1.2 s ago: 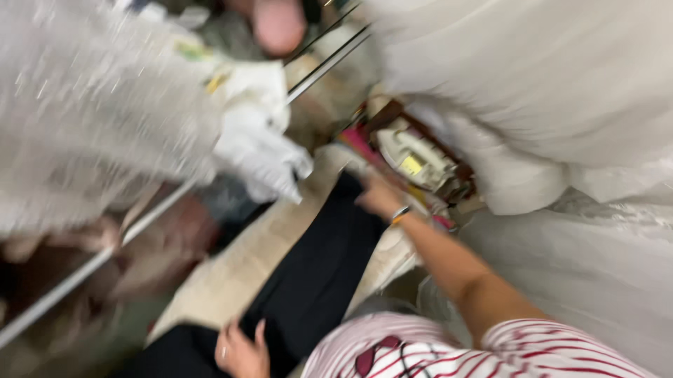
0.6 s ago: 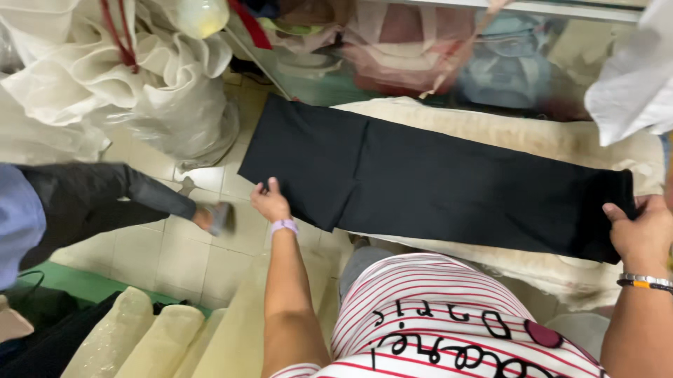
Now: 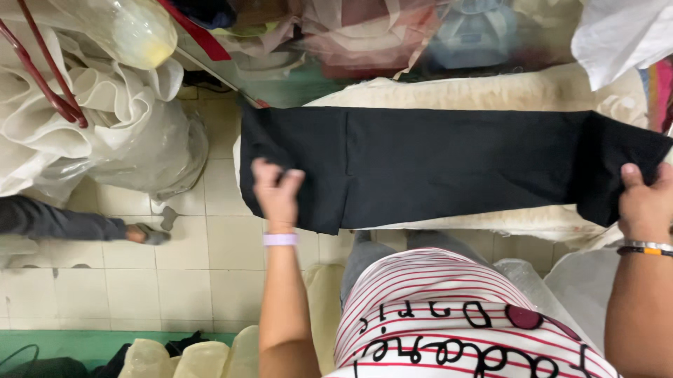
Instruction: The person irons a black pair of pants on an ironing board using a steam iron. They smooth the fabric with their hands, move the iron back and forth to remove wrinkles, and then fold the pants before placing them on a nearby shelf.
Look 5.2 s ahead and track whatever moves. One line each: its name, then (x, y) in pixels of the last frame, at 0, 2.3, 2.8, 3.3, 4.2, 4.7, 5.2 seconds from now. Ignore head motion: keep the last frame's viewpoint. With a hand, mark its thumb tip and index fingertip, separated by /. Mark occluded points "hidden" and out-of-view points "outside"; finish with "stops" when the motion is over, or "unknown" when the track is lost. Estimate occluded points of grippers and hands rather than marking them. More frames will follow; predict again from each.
black pants: (442, 168) (482, 188) (486, 165) (438, 130) (410, 163) (420, 161) (420, 161)
left hand: (300, 179)/(287, 185) (341, 126)/(336, 122) (281, 118)/(280, 107) (195, 217)/(210, 204) (351, 222)/(346, 193) (407, 235)/(404, 208) (408, 249)/(402, 216)

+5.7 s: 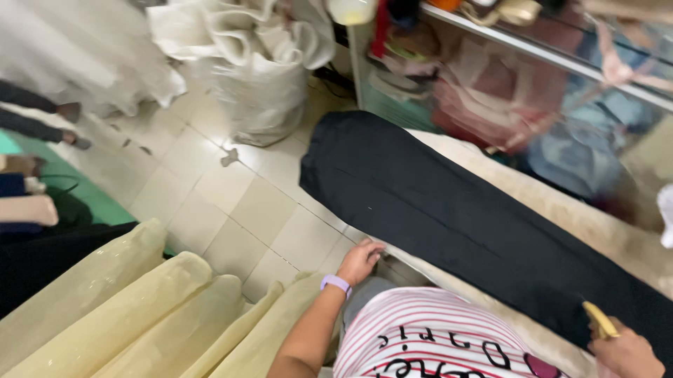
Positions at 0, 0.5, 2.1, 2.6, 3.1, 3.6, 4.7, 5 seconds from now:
pink spray bottle with yellow trigger: (607, 338) (417, 225) outside hidden hidden hidden hidden hidden
left hand: (380, 261)/(389, 254) (329, 284)/(334, 277) (368, 277)/(370, 266) (372, 281)/(369, 271) (377, 274)/(377, 265) (418, 245)/(398, 213) (426, 256)/(393, 215) (427, 258)/(394, 217)
right hand: (589, 342)/(593, 322) (409, 230)/(400, 221) outside unknown

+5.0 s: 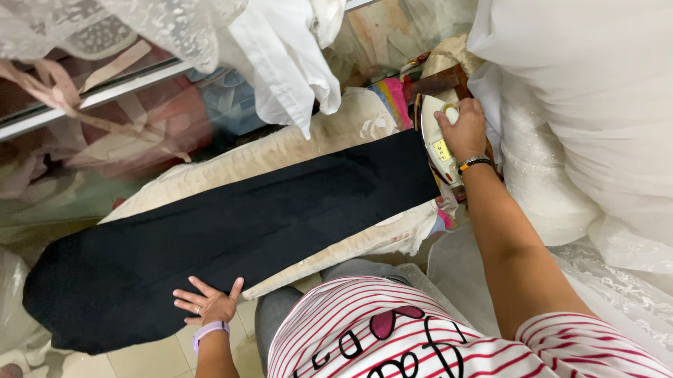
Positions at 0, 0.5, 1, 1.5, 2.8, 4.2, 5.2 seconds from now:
cream-colored iron: (443, 136) (475, 159) (323, 183) (336, 176) (401, 188) (382, 180) (353, 168)
left hand: (245, 283)/(190, 286) (230, 296)/(174, 287) (230, 307)/(169, 289) stops
right hand: (437, 120)/(458, 112) (461, 157)/(499, 161) (308, 196)/(330, 185) (320, 188)/(341, 178) (387, 195)/(417, 188) (371, 190)/(391, 183) (341, 179)/(364, 172)

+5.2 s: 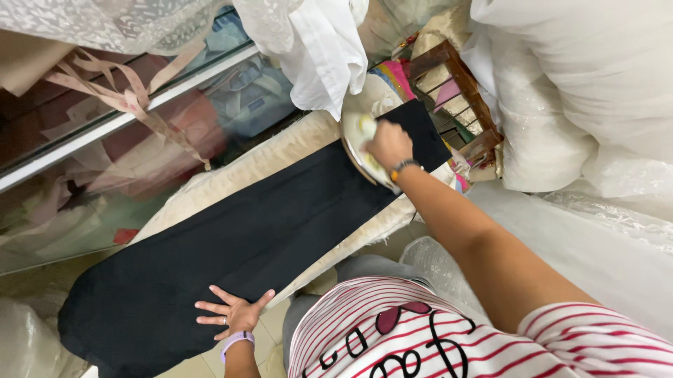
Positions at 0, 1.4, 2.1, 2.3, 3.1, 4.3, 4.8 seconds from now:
cream-colored iron: (368, 149) (381, 151) (341, 171) (344, 185) (356, 149) (417, 144) (398, 156)
right hand: (364, 159)/(384, 149) (373, 164)/(394, 153) (338, 179)/(352, 163) (346, 195)/(365, 177) (348, 155)/(372, 144) (409, 154)/(427, 149) (393, 168)/(413, 160)

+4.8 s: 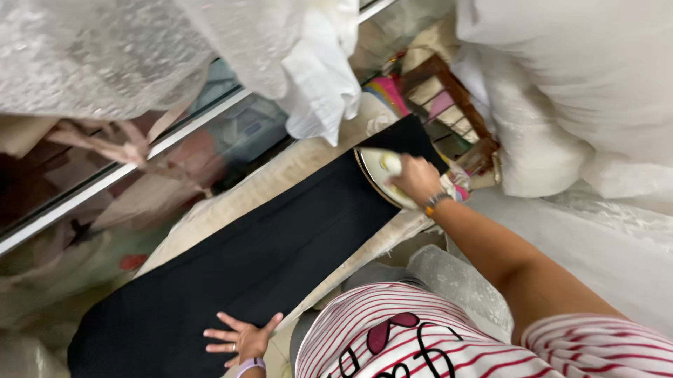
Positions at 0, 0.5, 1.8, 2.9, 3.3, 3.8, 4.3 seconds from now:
cream-colored iron: (390, 176) (366, 193) (319, 200) (317, 202) (330, 220) (316, 219) (288, 215)
right hand: (386, 189)/(405, 179) (367, 202)/(380, 193) (325, 208)/(332, 191) (305, 206)/(330, 188) (337, 240)/(342, 213) (325, 236)/(330, 212) (289, 227)/(297, 204)

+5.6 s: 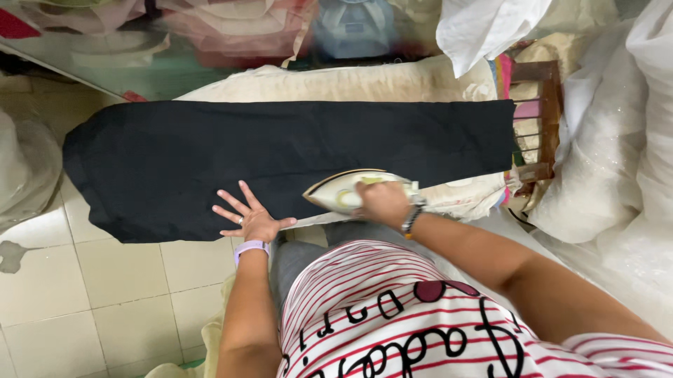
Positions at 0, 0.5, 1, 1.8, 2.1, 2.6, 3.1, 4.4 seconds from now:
cream-colored iron: (355, 193) (352, 164) (349, 153) (349, 137) (353, 122) (347, 114) (355, 125) (367, 186)
right hand: (355, 222)/(364, 199) (356, 186)/(367, 168) (350, 169)/(364, 150) (348, 147)/(365, 132) (346, 129)/(367, 114) (340, 127)/(358, 107) (351, 133)/(372, 115) (361, 209)/(379, 189)

